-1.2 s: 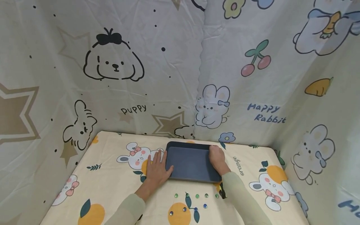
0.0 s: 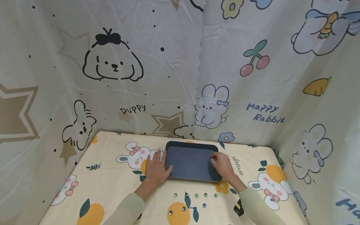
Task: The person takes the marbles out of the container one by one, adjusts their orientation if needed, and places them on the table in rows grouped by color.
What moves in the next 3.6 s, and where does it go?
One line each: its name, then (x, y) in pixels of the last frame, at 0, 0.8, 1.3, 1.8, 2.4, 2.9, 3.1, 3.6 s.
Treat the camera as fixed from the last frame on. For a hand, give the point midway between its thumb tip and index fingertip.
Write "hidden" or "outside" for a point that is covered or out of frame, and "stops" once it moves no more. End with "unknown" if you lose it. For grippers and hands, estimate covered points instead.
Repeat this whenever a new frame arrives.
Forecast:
blue glass marble: hidden (213, 187) (214, 206) (215, 208) (214, 211) stops
right hand: (210, 157) (210, 184) (212, 203) (214, 206) stops

